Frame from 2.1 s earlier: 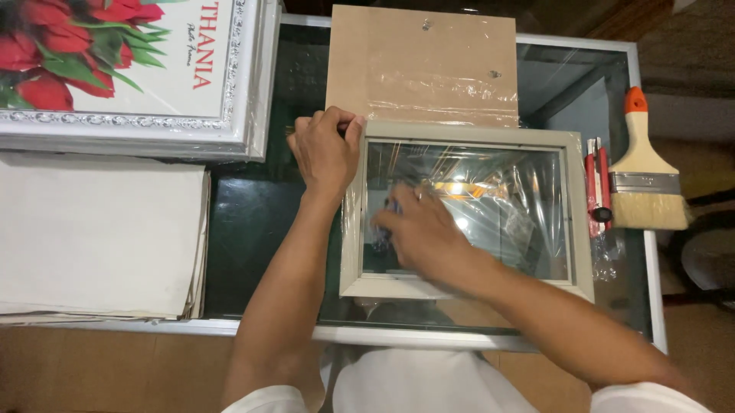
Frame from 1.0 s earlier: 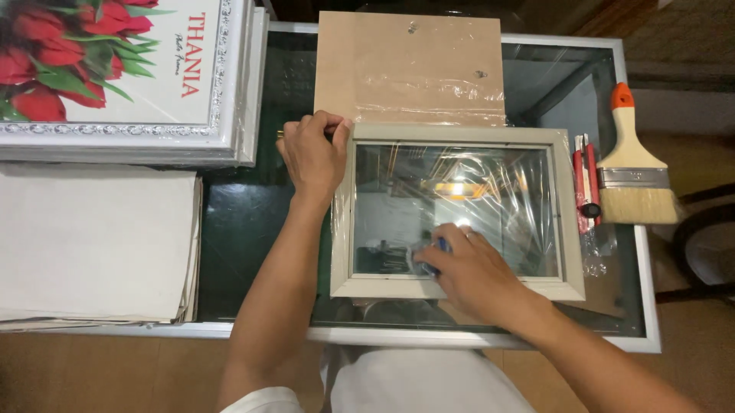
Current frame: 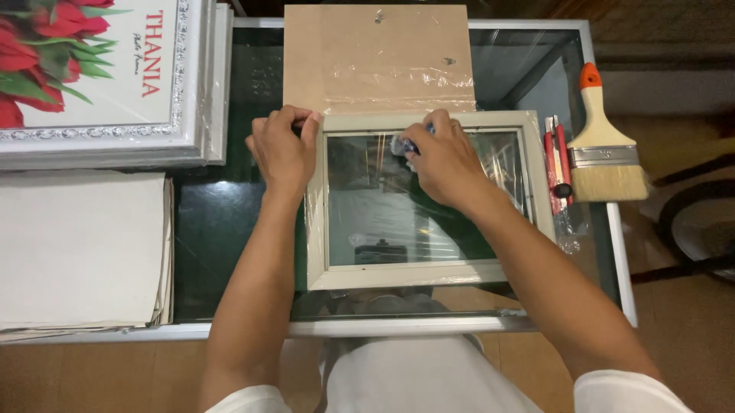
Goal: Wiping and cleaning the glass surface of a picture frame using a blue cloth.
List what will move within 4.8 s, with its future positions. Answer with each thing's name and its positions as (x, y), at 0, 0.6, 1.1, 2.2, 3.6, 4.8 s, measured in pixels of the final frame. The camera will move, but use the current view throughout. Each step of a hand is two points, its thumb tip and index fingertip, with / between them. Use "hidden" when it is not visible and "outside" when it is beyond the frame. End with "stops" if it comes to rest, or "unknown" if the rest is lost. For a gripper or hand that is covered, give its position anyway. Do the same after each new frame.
blue and white cloth: (405, 145) (430, 142) (470, 157) (477, 212) (456, 190) hidden
left hand: (320, 119)/(311, 121) (319, 120)/(310, 120) (320, 119)/(311, 120) (319, 118)/(310, 120) (430, 177)/(443, 147) (522, 149)/(515, 130)
right hand: (409, 157)/(406, 144) (436, 155)/(432, 140) (477, 171)/(473, 156) (482, 225)/(474, 206) (465, 184)/(453, 153) (534, 147)/(528, 125)

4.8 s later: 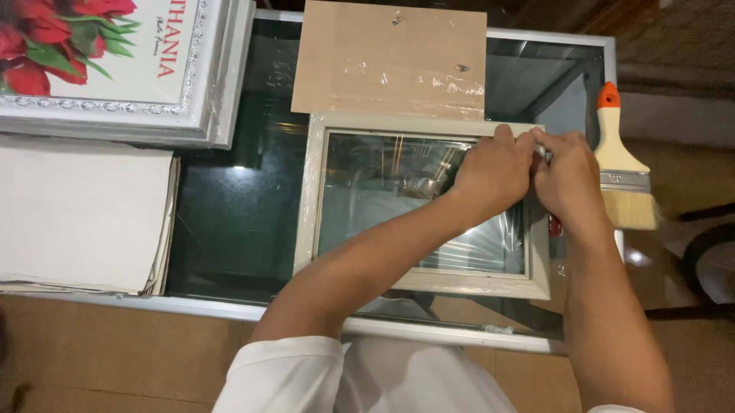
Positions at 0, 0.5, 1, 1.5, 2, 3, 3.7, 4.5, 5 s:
blue and white cloth: hidden hidden hidden (356, 188) hidden hidden hidden (357, 194) (507, 190)
left hand: (525, 159)/(520, 140) (344, 156)/(332, 152) (524, 185)/(520, 153) (344, 186)/(336, 176) (517, 208)/(516, 192) (507, 249)/(515, 239) (456, 248)/(453, 242) (343, 210)/(362, 210) (488, 186)/(506, 176)

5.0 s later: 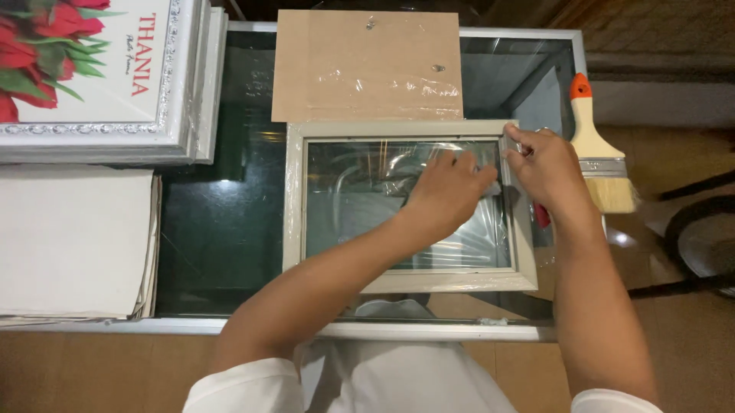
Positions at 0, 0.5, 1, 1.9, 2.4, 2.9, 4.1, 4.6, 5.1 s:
blue and white cloth: (489, 187) hidden hidden hidden hidden (454, 242) (486, 162) (330, 164) (402, 170)
left hand: (471, 184)/(487, 174) (387, 181)/(377, 170) (425, 193)/(418, 168) (500, 128)/(488, 139) (497, 188)/(495, 190) (443, 246)/(446, 250) (292, 127)/(287, 119) (300, 127)/(293, 124) (300, 127)/(295, 124)
right hand: (507, 158)/(508, 136) (506, 159)/(506, 135) (514, 155)/(514, 132) (508, 160)/(499, 137) (512, 159)/(501, 135) (511, 160)/(507, 135) (478, 175)/(490, 154) (342, 184)/(333, 154) (407, 187)/(405, 153)

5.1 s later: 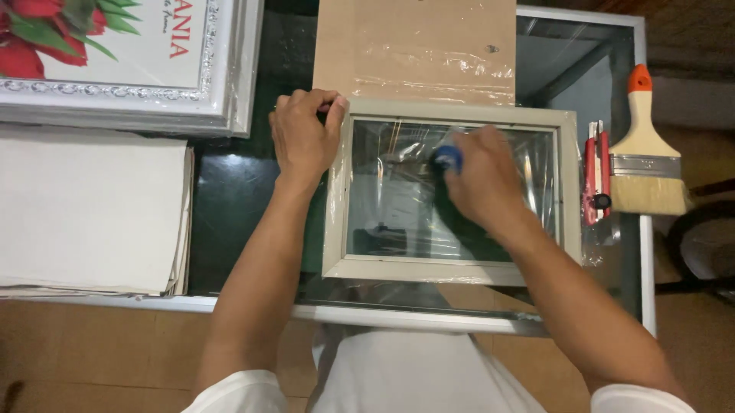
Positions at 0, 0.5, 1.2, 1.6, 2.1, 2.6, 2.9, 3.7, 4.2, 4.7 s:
blue and white cloth: (447, 158) (357, 176) (527, 230) (364, 220) (437, 180) (521, 160) (357, 156) (349, 154) (469, 151) (529, 159)
right hand: (451, 176)/(452, 140) (374, 188)/(355, 167) (530, 250)/(516, 218) (371, 239)/(368, 206) (442, 190)/(451, 161) (519, 168)/(537, 144) (359, 173)/(367, 142) (369, 160)/(353, 134) (474, 166)/(476, 134) (533, 169)/(536, 143)

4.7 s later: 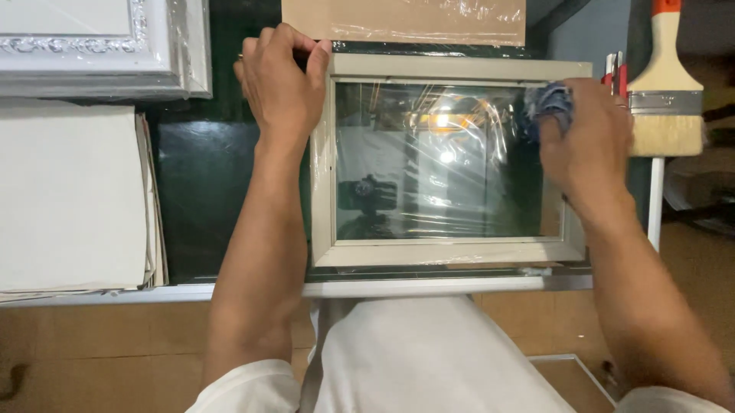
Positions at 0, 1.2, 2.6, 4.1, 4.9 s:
blue and white cloth: (549, 108) (334, 108) (428, 179) (431, 117) (366, 169)
right hand: (553, 120)/(560, 88) (364, 117)/(332, 87) (457, 189)/(420, 166) (436, 137)/(444, 95) (389, 188)/(366, 149)

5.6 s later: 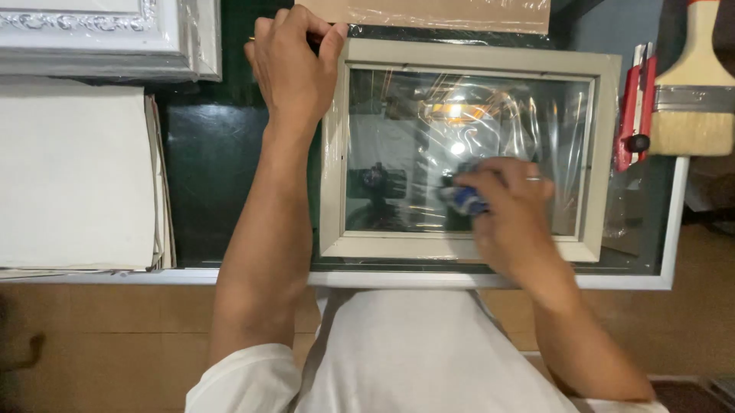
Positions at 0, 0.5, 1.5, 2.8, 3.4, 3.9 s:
blue and white cloth: (465, 197) (526, 202) (523, 96) (447, 93) (447, 106) (559, 112)
right hand: (492, 217)/(459, 182) (542, 224)/(522, 188) (539, 114)/(528, 74) (468, 113)/(452, 75) (458, 120)/(469, 102) (554, 132)/(581, 121)

